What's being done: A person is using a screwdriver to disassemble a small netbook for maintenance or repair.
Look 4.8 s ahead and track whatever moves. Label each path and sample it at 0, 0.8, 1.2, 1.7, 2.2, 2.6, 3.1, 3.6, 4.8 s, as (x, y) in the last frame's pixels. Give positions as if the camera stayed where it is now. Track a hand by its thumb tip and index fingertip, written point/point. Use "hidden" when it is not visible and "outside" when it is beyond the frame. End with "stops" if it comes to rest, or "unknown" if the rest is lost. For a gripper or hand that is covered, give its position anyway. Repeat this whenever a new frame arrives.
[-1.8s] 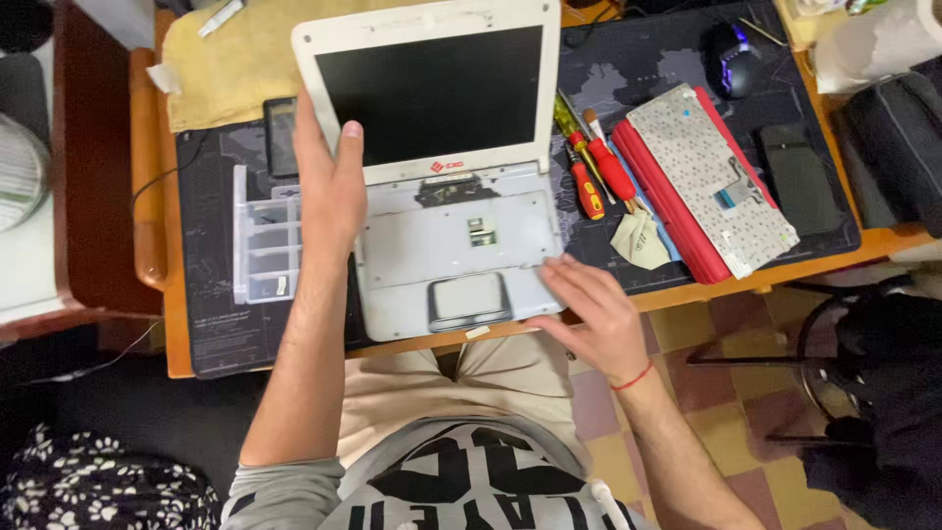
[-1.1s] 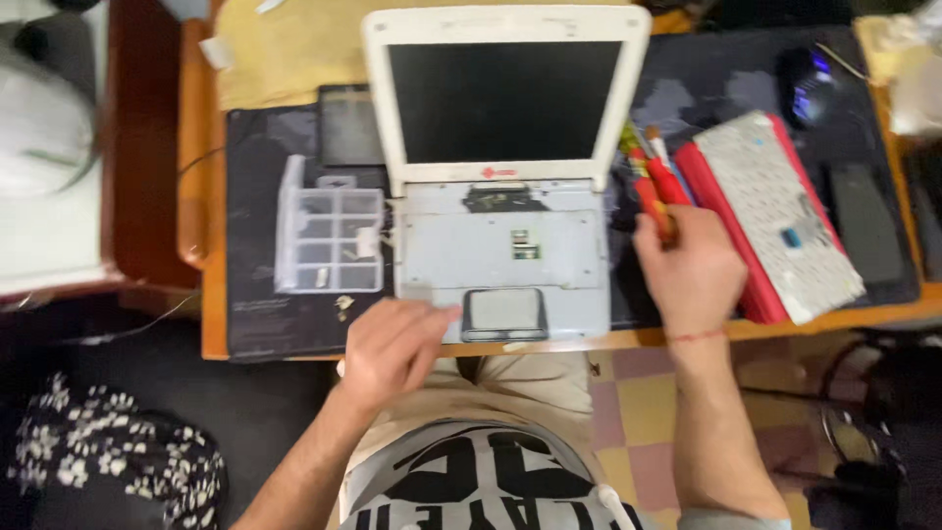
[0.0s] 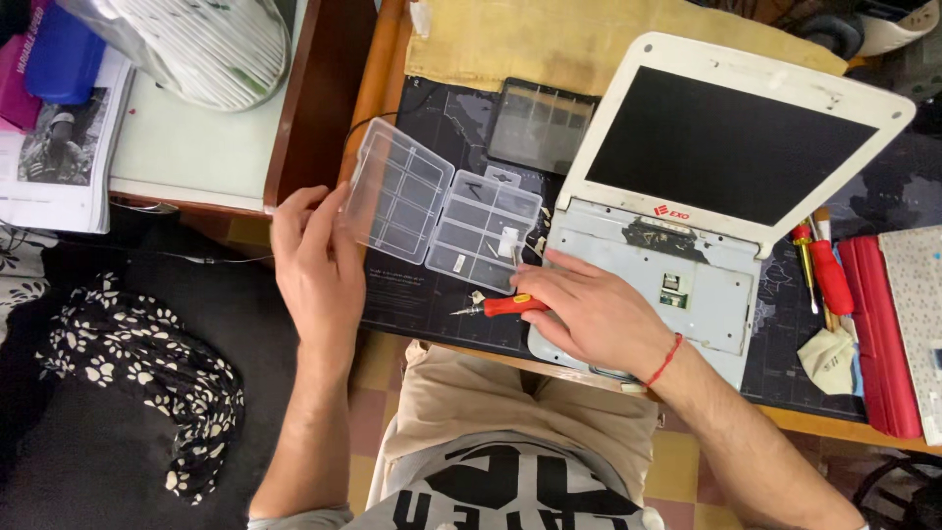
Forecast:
red screwdriver with yellow spots: (509, 305) (568, 242) (587, 203) (558, 197) (541, 213) (567, 196) (665, 226) (695, 243) (775, 254)
tiny screw: hidden hidden hidden hidden hidden hidden (594, 255) (621, 268) (683, 254)
left hand: (335, 216)/(343, 188) (449, 271)/(464, 256) (473, 270)/(476, 224) (483, 275)/(483, 249) (482, 268)/(482, 249) (476, 269)/(481, 252) (527, 264)/(537, 246) (615, 272)/(626, 263) (676, 260)/(676, 250)
right hand: (522, 315)/(514, 291) (580, 259)/(578, 234) (590, 220)/(592, 187) (566, 213)/(560, 188) (545, 234)/(536, 208) (567, 216)/(571, 186) (667, 238)/(663, 211) (698, 252)/(692, 223) (767, 268)/(775, 245)

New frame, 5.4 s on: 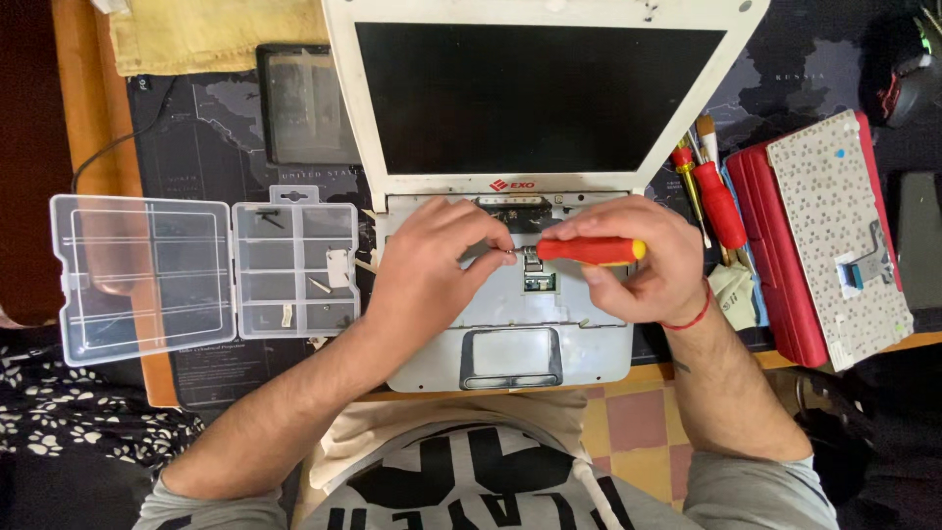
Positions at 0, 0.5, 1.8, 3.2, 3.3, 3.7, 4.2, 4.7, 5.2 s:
red screwdriver with yellow spots: (583, 250) (558, 240) (553, 239) (540, 224) (539, 226) (527, 227) (512, 232) (515, 234) (527, 235)
left hand: (506, 251)/(509, 245) (480, 241)/(483, 233) (478, 249)/(476, 244) (480, 258)/(477, 241) (481, 258)/(478, 242) (484, 256)/(480, 243) (480, 256)/(478, 242) (480, 256)/(478, 242) (482, 255)/(477, 255)
right hand: (572, 263)/(577, 231) (556, 251)/(549, 219) (551, 250)/(548, 219) (538, 234)/(520, 192) (539, 237)/(519, 195) (519, 235)/(506, 188) (513, 254)/(487, 210) (530, 238)/(506, 214) (513, 248)/(533, 222)

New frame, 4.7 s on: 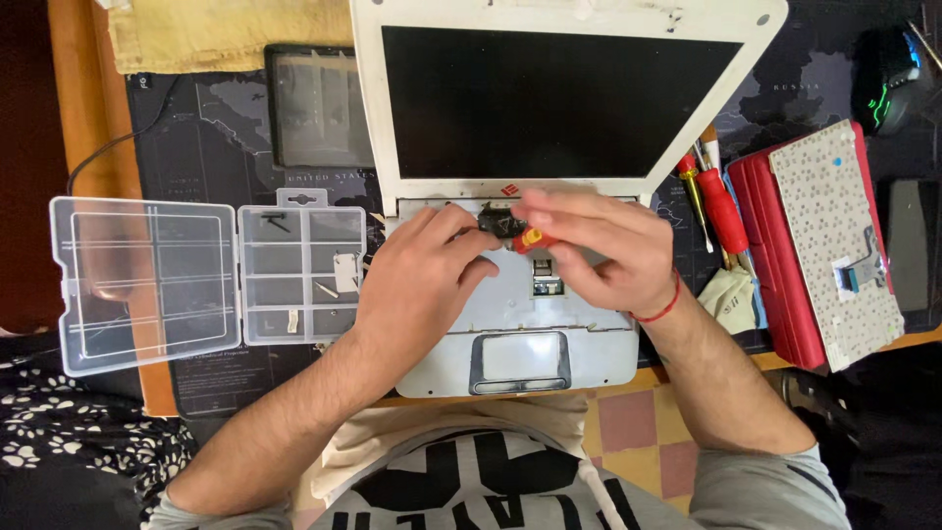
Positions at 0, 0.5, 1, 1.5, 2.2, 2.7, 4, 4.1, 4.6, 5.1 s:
left hand: (487, 260)/(486, 246) (489, 260)/(484, 260) (489, 259)/(484, 260) (490, 258)/(485, 255) (484, 257)/(488, 246) (481, 257)/(484, 232) (469, 215)/(468, 201) stops
right hand: (544, 244)/(521, 220) (525, 253)/(546, 228) (526, 267)/(548, 248) (542, 241)/(527, 228) (536, 257)/(532, 247) (527, 256)/(551, 235) (529, 256)/(547, 241) (542, 271)/(545, 243) (521, 270)/(534, 259) (543, 274)/(540, 262)

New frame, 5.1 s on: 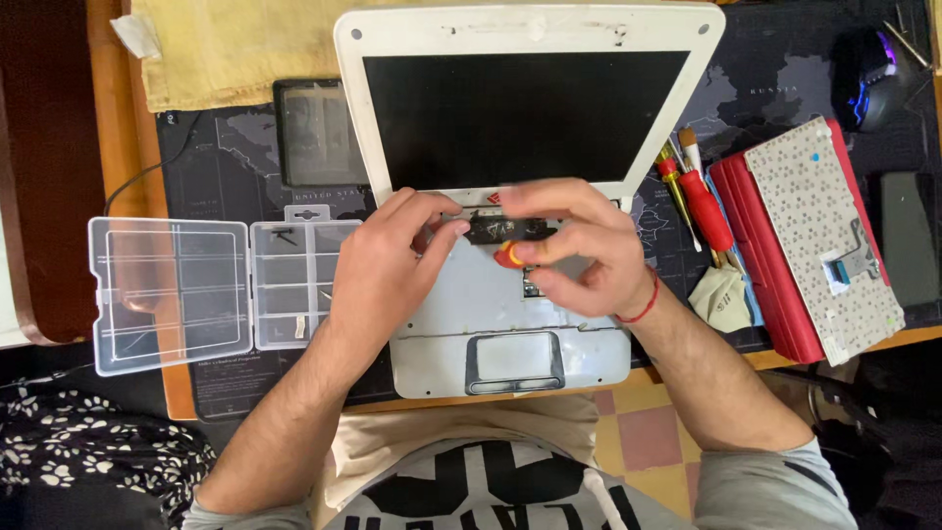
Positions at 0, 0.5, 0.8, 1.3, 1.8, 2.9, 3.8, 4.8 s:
red screwdriver with yellow spots: (512, 255) (511, 250) (508, 248) (516, 244) (512, 249) (468, 276) (347, 255) (370, 237)
left hand: (458, 224)/(457, 212) (460, 228)/(459, 213) (457, 228)/(459, 213) (460, 229)/(461, 213) (457, 226)/(457, 213) (290, 366)/(314, 345) (326, 329)/(303, 290) (320, 337)/(302, 303)
right hand: (518, 271)/(516, 260) (498, 262)/(515, 256) (500, 258)/(502, 255) (505, 256)/(521, 244) (513, 255)/(505, 238) (453, 296)/(462, 242) (347, 280)/(337, 242) (365, 253)/(358, 209)

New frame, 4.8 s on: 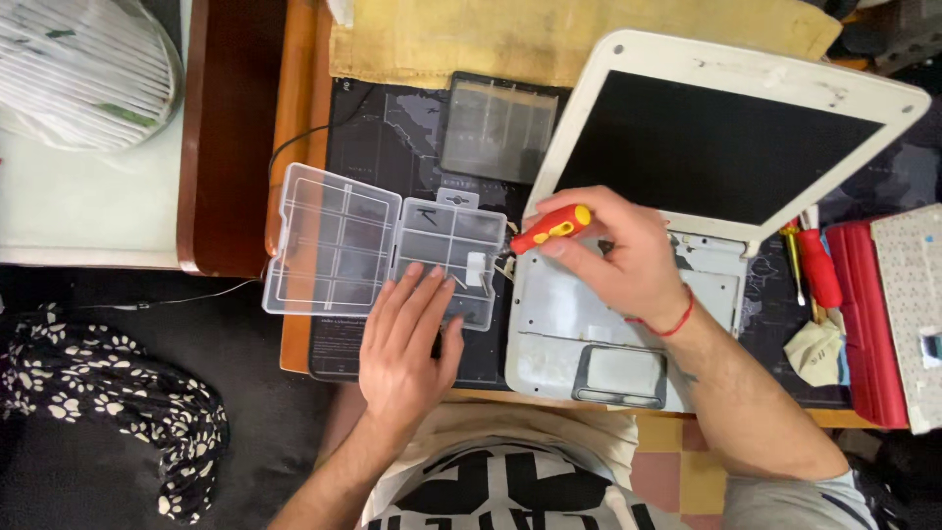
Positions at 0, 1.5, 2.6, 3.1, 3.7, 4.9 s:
red screwdriver with yellow spots: (549, 230) (603, 233) (588, 241) (588, 244) (543, 249) (562, 230)
left hand: (459, 315)/(452, 280) (519, 278)/(525, 269) (519, 282)/(524, 278) stops
right hand: (541, 244)/(543, 202) (601, 241)/(598, 213) (584, 251)/(576, 208) (585, 255)/(574, 211) (538, 262)/(522, 231) (551, 244)/(563, 205)

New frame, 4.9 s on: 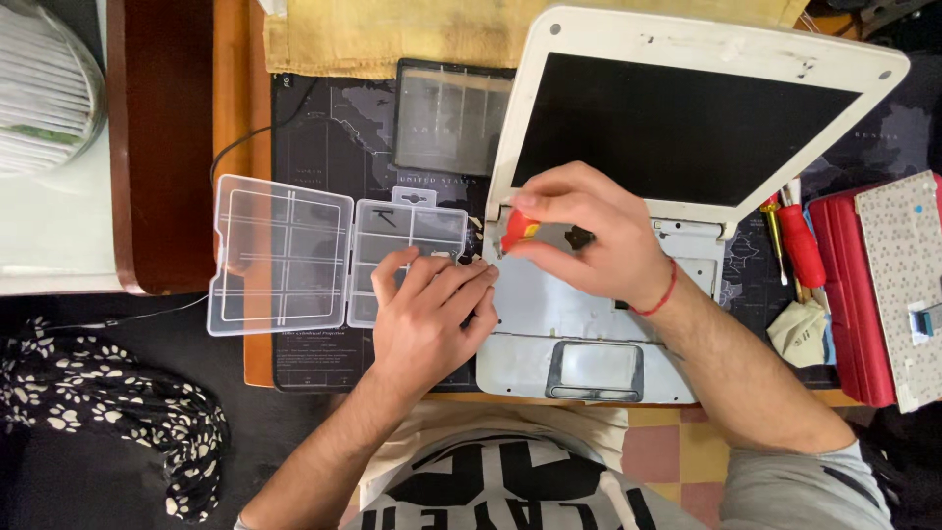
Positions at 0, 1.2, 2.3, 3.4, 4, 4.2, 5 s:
red screwdriver with yellow spots: (518, 230) (525, 237) (512, 248) (504, 262) (505, 260) (506, 259) (497, 255)
right hand: (508, 245)/(515, 204) (530, 245)/(534, 226) (513, 272)/(505, 246) (493, 273)/(506, 266) (527, 256)/(479, 267) (492, 276)/(492, 254) (501, 259)/(486, 258)

